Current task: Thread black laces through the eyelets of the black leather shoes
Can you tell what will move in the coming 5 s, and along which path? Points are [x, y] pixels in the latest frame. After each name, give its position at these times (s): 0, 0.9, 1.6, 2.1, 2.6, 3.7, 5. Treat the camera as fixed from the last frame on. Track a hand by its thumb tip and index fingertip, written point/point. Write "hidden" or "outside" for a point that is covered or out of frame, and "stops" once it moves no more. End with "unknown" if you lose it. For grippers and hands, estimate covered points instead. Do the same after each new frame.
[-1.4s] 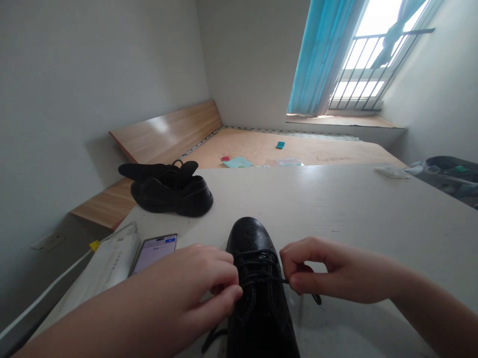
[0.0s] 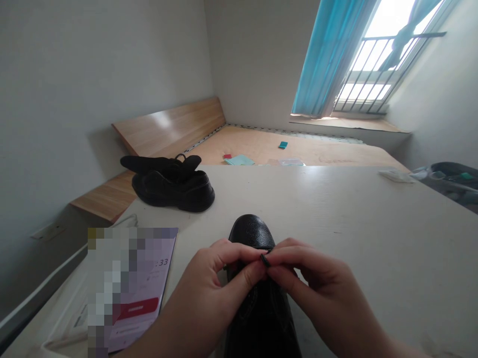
black shoelace: [264, 261] [263, 262] [266, 275] [270, 268] [264, 270] [265, 275] [272, 278]
left hand: [265, 263]/[268, 259] [261, 261]/[254, 262] [260, 279]/[274, 283] [257, 287]/[267, 280] [257, 289]/[263, 293] [252, 291]/[251, 299] [261, 285]/[240, 305]
right hand: [269, 265]/[262, 266] [272, 287]/[269, 295] [271, 277]/[264, 279] [266, 275]/[266, 275] [264, 275]/[271, 281] [271, 275]/[276, 282] [281, 269]/[304, 286]

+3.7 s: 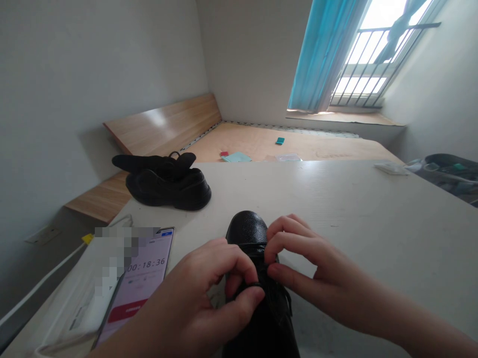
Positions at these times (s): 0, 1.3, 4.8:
black leather shoe: [169, 189] [169, 189] [153, 188]
left hand: [249, 287]/[247, 295] [257, 280]/[236, 301] unknown
right hand: [267, 270]/[272, 277] [277, 264]/[301, 280] [193, 189]/[193, 168]

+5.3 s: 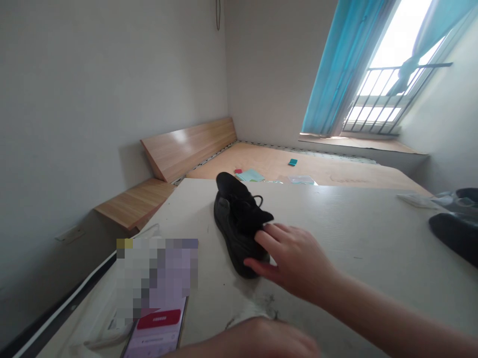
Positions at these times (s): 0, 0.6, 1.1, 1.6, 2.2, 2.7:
black leather shoe: [239, 235] [308, 337] [298, 319] [293, 318] [287, 303] [289, 294]
black insole: [241, 197] [303, 267] [303, 267] [309, 259] [309, 230] [325, 222]
black shoelace: [255, 202] [286, 257] [330, 244] [334, 270] stops
right hand: [246, 255]/[259, 249] [315, 265]/[310, 254] [310, 217]/[298, 223] [323, 227]/[299, 221] [283, 231]/[289, 194] [295, 212]/[312, 217]

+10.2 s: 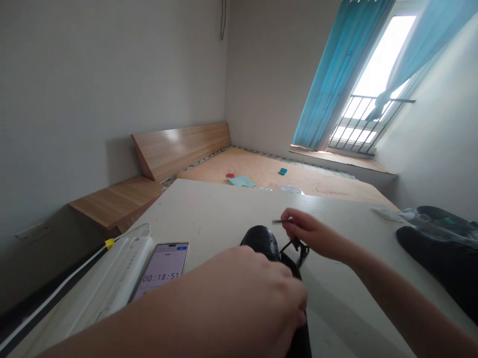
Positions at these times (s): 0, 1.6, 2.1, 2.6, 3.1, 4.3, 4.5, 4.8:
black leather shoe: [280, 283] [293, 292] [295, 297] [289, 300] [286, 296] stops
black shoelace: [296, 246] [243, 184] [272, 219] [274, 220] [297, 228] [290, 225] stops
left hand: [289, 310]/[285, 323] [233, 155]/[230, 120] [290, 255]/[283, 219] [284, 268]/[285, 268] [282, 269]/[288, 264] [284, 262]/[284, 264] stops
right hand: [284, 225]/[287, 230] [318, 185]/[310, 184] [276, 212]/[275, 209] [271, 224]/[270, 217] [304, 265]/[311, 271] [293, 272]/[298, 270] stops

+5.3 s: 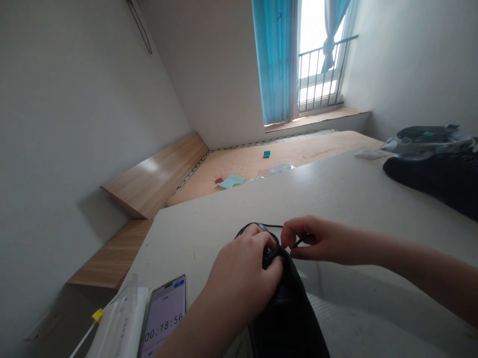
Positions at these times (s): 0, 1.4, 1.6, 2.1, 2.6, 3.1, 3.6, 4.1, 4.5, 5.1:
black leather shoe: [285, 301] [282, 301] [282, 302] [281, 305] [271, 307] [271, 307] [271, 307] [271, 307] [271, 307] [271, 314]
black shoelace: [269, 226] [269, 232] [268, 232] [272, 238] [242, 196] [216, 193] [192, 191] [202, 174] [218, 280] [212, 321]
left hand: [278, 256]/[279, 258] [272, 252]/[279, 258] [271, 252]/[277, 259] [272, 246]/[274, 255] [240, 197]/[255, 220] [195, 180]/[216, 185] [201, 198]/[191, 172] [196, 196]/[194, 166] [207, 254]/[216, 248] [238, 246]/[241, 267]
right hand: [290, 257]/[287, 254] [277, 247]/[290, 244] [276, 251]/[287, 247] [276, 246]/[279, 249] [265, 199]/[279, 243] [251, 214]/[258, 222] [230, 243]/[245, 253] [236, 230]/[246, 248] [242, 234]/[235, 234] [227, 235]/[241, 236]

